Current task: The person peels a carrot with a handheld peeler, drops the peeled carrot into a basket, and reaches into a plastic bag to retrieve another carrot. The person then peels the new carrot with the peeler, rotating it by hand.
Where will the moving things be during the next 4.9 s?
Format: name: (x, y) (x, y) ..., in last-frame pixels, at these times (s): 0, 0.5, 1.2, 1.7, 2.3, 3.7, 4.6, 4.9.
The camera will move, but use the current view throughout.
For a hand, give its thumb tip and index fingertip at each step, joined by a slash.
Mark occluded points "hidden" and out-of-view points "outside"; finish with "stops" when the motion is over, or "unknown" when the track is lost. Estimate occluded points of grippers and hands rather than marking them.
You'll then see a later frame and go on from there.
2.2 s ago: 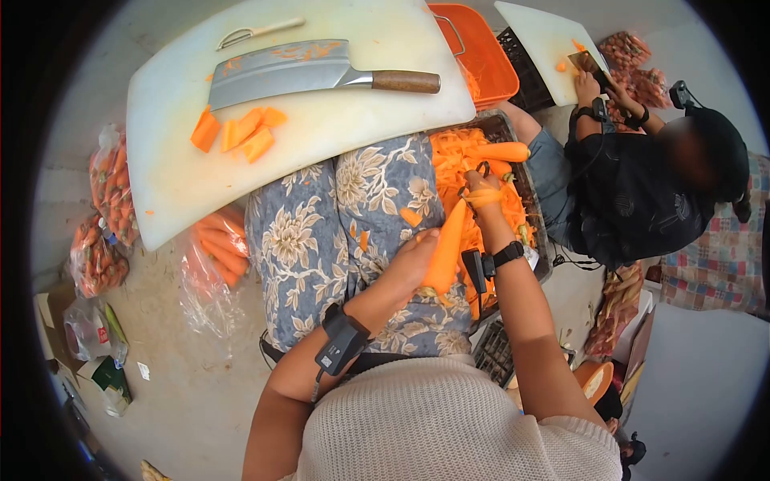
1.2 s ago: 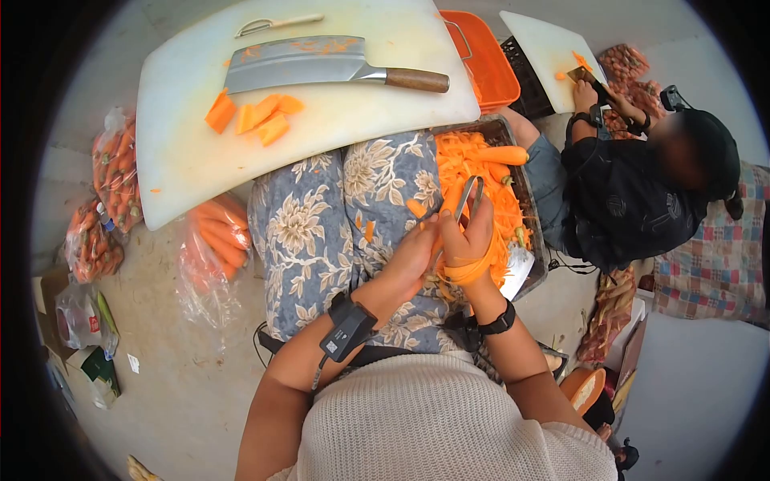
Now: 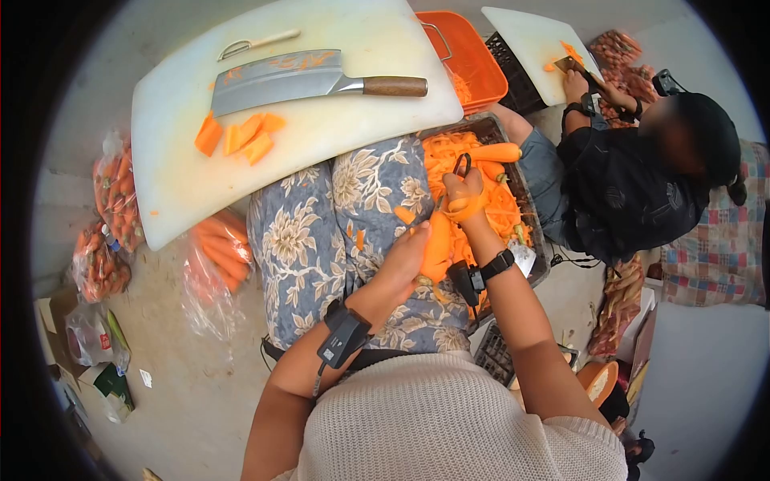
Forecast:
metal loop-handled peeler: (456, 177) (478, 174) (456, 209) (455, 197) (460, 185) (453, 207) (463, 169) (478, 169)
left hand: (427, 222)/(442, 233) (431, 229)/(446, 243) (420, 221)/(444, 220) (426, 227)/(437, 219) (437, 229)/(440, 221) (420, 219)/(441, 221) (427, 217)/(443, 238) (425, 221)/(447, 242)
right hand: (448, 173)/(459, 172) (461, 179)/(464, 177) (438, 222)/(459, 199) (442, 202)/(453, 188) (453, 182)/(455, 186) (431, 220)/(465, 188) (453, 163)/(460, 166) (467, 165)/(465, 171)

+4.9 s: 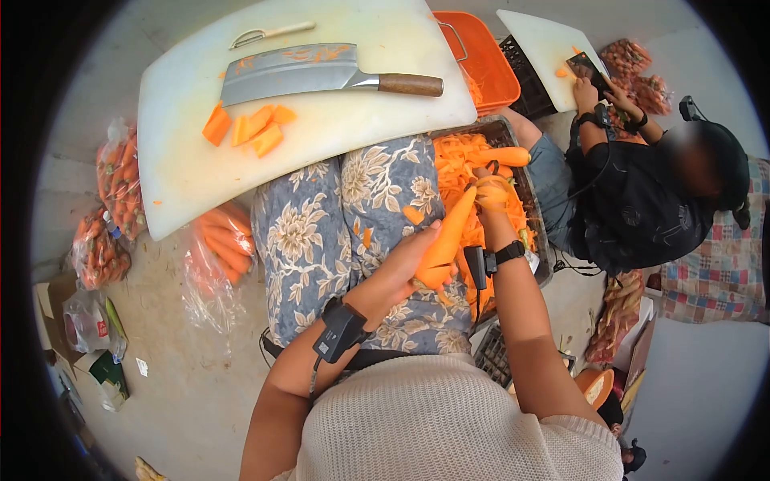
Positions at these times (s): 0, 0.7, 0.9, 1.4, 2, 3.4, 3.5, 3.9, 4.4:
metal loop-handled peeler: (487, 172) (461, 211) (463, 207) (474, 176) hidden (474, 192) (476, 187) (476, 182) (502, 201)
left hand: (435, 222)/(455, 244) (432, 223)/(454, 228) (433, 221)/(453, 229) (435, 223)/(451, 245) (438, 227)/(454, 245) (441, 230)/(451, 226) (440, 228)/(451, 226) (442, 230)/(451, 230) (436, 226)/(453, 221)
right hand: (477, 167)/(474, 174) (440, 226)/(467, 198) (448, 216)/(467, 194) (464, 171)/(475, 174) (468, 187)/(467, 187) (463, 186)/(473, 183) (465, 180)/(473, 180) (466, 178)/(472, 181) (486, 198)/(490, 194)

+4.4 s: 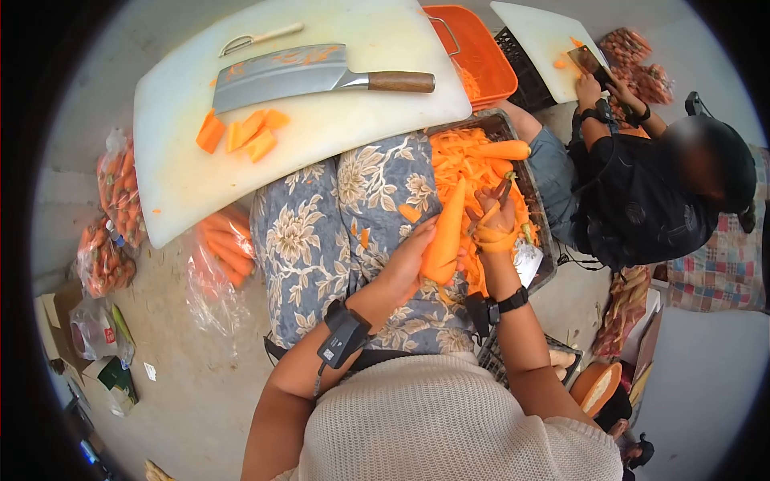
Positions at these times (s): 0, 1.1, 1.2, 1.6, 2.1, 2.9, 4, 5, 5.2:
metal loop-handled peeler: (500, 196) (466, 188) (474, 178) (472, 173) (469, 182) (463, 204) (470, 173) (462, 207) (462, 202)
left hand: (432, 224)/(450, 218) (433, 226)/(446, 222) (433, 227)/(449, 224) (433, 225)/(448, 224) (428, 223)/(450, 237) (432, 221)/(447, 217) (432, 223)/(448, 225) (425, 219)/(449, 217) (430, 220)/(449, 215)
right hand: (484, 193)/(489, 190) (455, 181)/(463, 175) (463, 170)/(470, 171) (460, 167)/(462, 170) (481, 173)/(479, 176) (441, 218)/(465, 193) (459, 163)/(464, 165) (442, 218)/(467, 194) (445, 212)/(462, 194)

